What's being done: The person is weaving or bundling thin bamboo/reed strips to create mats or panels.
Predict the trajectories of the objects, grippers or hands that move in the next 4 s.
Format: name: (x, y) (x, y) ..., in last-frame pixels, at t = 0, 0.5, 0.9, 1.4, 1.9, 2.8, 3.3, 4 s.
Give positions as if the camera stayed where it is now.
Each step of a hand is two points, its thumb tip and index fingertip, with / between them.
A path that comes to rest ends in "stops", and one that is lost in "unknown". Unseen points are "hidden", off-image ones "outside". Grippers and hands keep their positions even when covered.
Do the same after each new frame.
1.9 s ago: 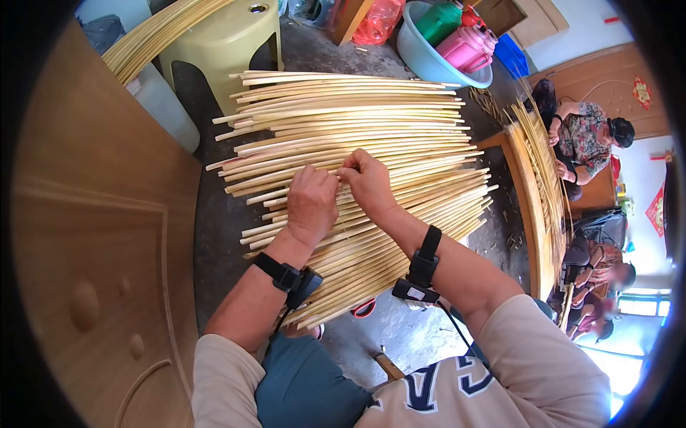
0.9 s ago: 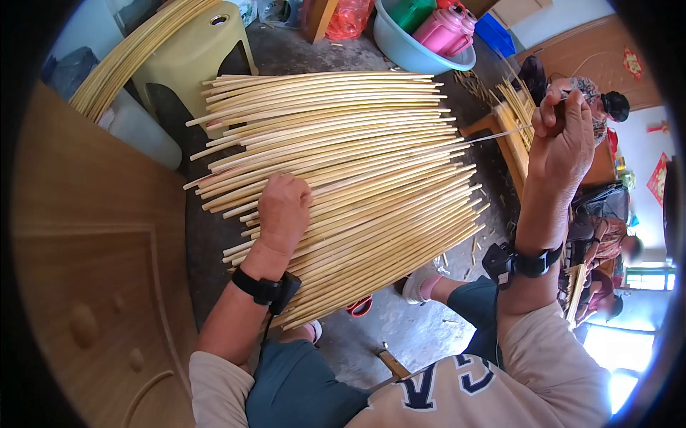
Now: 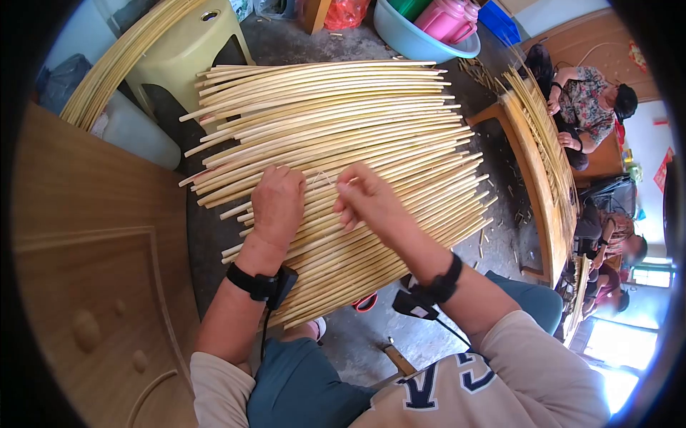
needle with white thread: (333, 184) (322, 191) (319, 195) (318, 193) (317, 192) (314, 188) (314, 189) (321, 181)
right hand: (337, 183)/(336, 184) (327, 197)/(328, 202) (323, 198)/(325, 201) (323, 199)/(326, 199) (323, 197)/(326, 196) (316, 185)/(320, 187) (317, 187)/(319, 190) (331, 169)/(335, 168)

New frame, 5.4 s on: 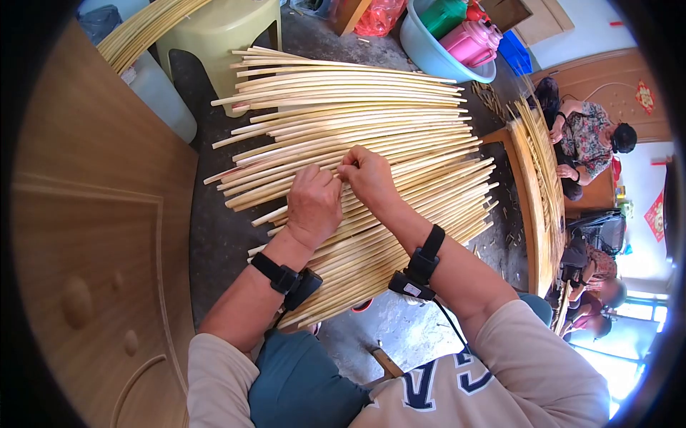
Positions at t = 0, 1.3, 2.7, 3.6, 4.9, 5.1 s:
panel of pale reed sticks: (359, 189) (367, 186) (388, 189) (387, 177) (395, 176) (397, 174)
needle with white thread: (339, 172) (600, 135) (557, 217) (493, 290) (494, 275) (494, 272)
left hand: (337, 186)/(337, 189) (337, 194)/(337, 195) (366, 272)/(395, 247) (390, 159)/(383, 120) (392, 170)/(398, 142) (392, 175)/(398, 138)
right hand: (337, 169)/(343, 167) (615, 132)/(605, 127) (573, 205)/(563, 203) (497, 298)/(490, 300) (497, 274)/(493, 274) (498, 271)/(494, 272)

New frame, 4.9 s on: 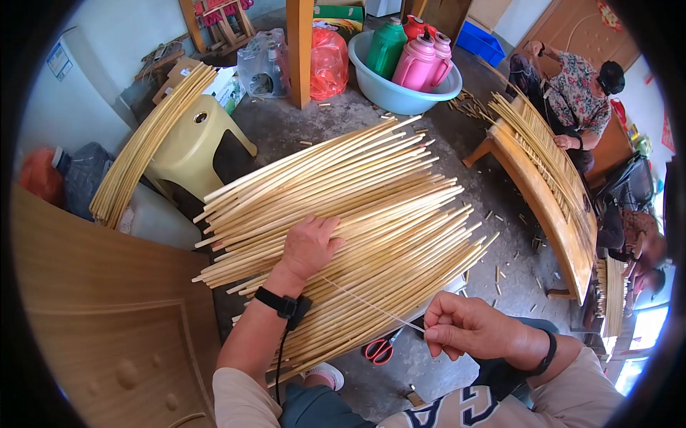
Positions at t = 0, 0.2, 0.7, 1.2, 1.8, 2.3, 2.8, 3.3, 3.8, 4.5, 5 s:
panel of pale reed sticks: (345, 244) (346, 242) (344, 248) (343, 247) (339, 245) (336, 244) (329, 252) (322, 260) (320, 265) stops
needle with white thread: (426, 331) (427, 327) (425, 326) (431, 320) (435, 318) (431, 315) (445, 291) (466, 238) (305, 272) (301, 275) (301, 276)
left hand: (341, 239)/(338, 213) (343, 243)/(337, 209) (338, 239)/(335, 215) (339, 237)/(331, 208) (319, 218)/(289, 170) (322, 217)/(299, 168) (278, 180)/(263, 156) (276, 259)/(276, 258) (280, 267)/(279, 267) stops
right hand: (426, 329)/(429, 328) (428, 326)/(430, 325) (428, 326)/(430, 323) (433, 312)/(437, 310) (438, 302)/(442, 299) (433, 302)/(438, 299) (443, 288)/(447, 285) (477, 234)/(472, 234) (303, 275)/(305, 276) (305, 282)/(306, 283) (305, 282)/(306, 284)

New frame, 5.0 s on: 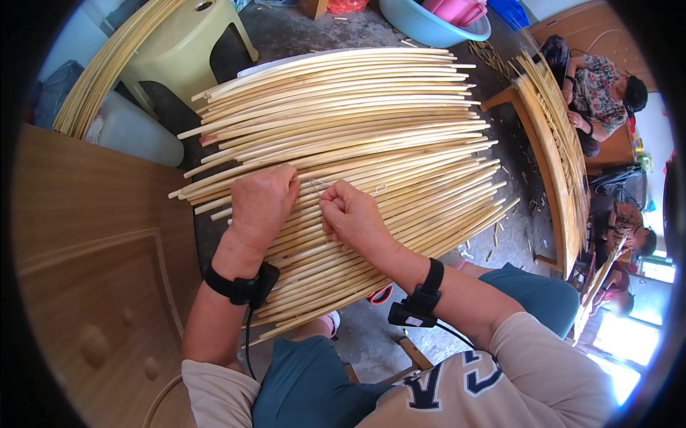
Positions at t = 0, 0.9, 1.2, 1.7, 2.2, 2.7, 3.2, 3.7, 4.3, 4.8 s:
needle with white thread: (318, 193) (318, 194) (319, 194) (321, 194) (323, 194) (325, 196) (316, 178) (317, 183) (312, 174) (310, 176)
left hand: (296, 177)/(291, 178) (296, 179)/(293, 178) (298, 181)/(295, 179) (299, 180)/(297, 176) (305, 180)/(303, 180) (305, 188)/(306, 183) (305, 190)/(302, 183) stops
right hand: (323, 201)/(323, 203) (320, 198)/(321, 202) (321, 196)/(320, 200) (322, 196)/(320, 198) (325, 192)/(323, 195) (325, 187)/(325, 192) (322, 171)/(323, 167) (321, 179)/(324, 171) (312, 174)/(319, 166) (313, 172)/(319, 169)

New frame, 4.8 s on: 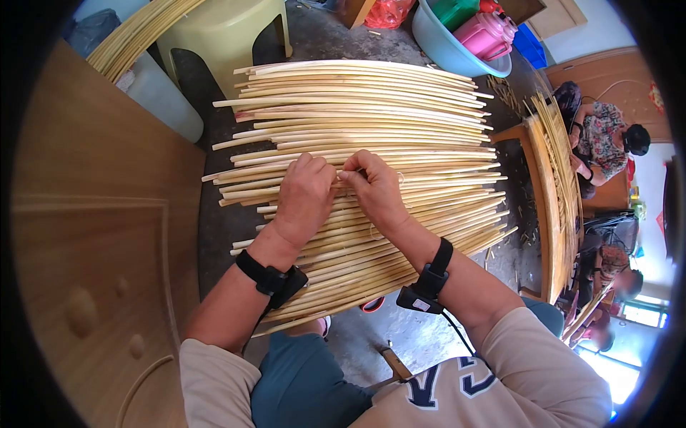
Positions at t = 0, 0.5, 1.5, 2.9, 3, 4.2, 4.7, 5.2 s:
panel of pale reed sticks: (362, 190) (363, 189) (363, 189) (400, 189) (406, 191) (503, 279) (415, 202) (415, 191)
needle with white thread: (339, 173) (345, 173) (456, 111) (536, 229) (540, 229) (543, 230) (585, 234) (589, 247)
left hand: (333, 183)/(330, 180) (336, 187)/(331, 181) (339, 192)/(339, 189) (366, 252)/(369, 192) (368, 254)/(369, 194) (416, 394)/(387, 365) (341, 291)/(344, 288) (354, 274)/(359, 274)
right hand: (342, 170)/(349, 168) (346, 171)/(353, 160) (474, 99)/(461, 104) (551, 222)/(548, 217) (558, 214)/(553, 211) (555, 215)/(553, 212) (595, 223)/(593, 221) (598, 236)/(598, 236)

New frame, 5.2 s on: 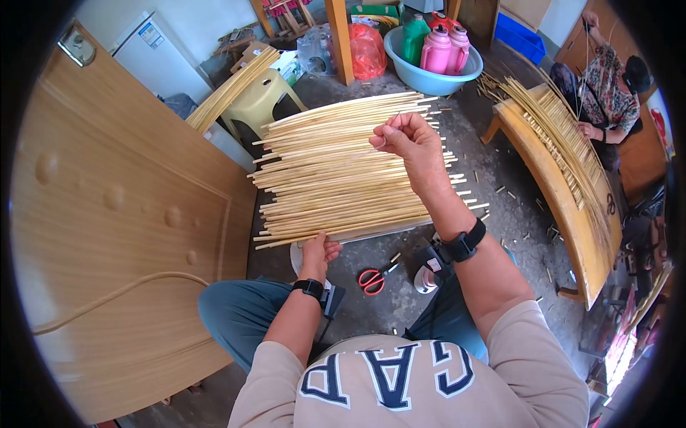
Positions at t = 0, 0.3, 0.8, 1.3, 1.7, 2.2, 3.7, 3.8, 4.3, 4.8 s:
needle with white thread: (378, 134) (383, 134) (387, 143) (391, 152) (393, 150) (394, 152) (390, 155) (387, 154) (389, 163) (379, 172)
left hand: (320, 227)/(329, 232) (322, 232)/(328, 240) (259, 218)/(253, 209) unknown

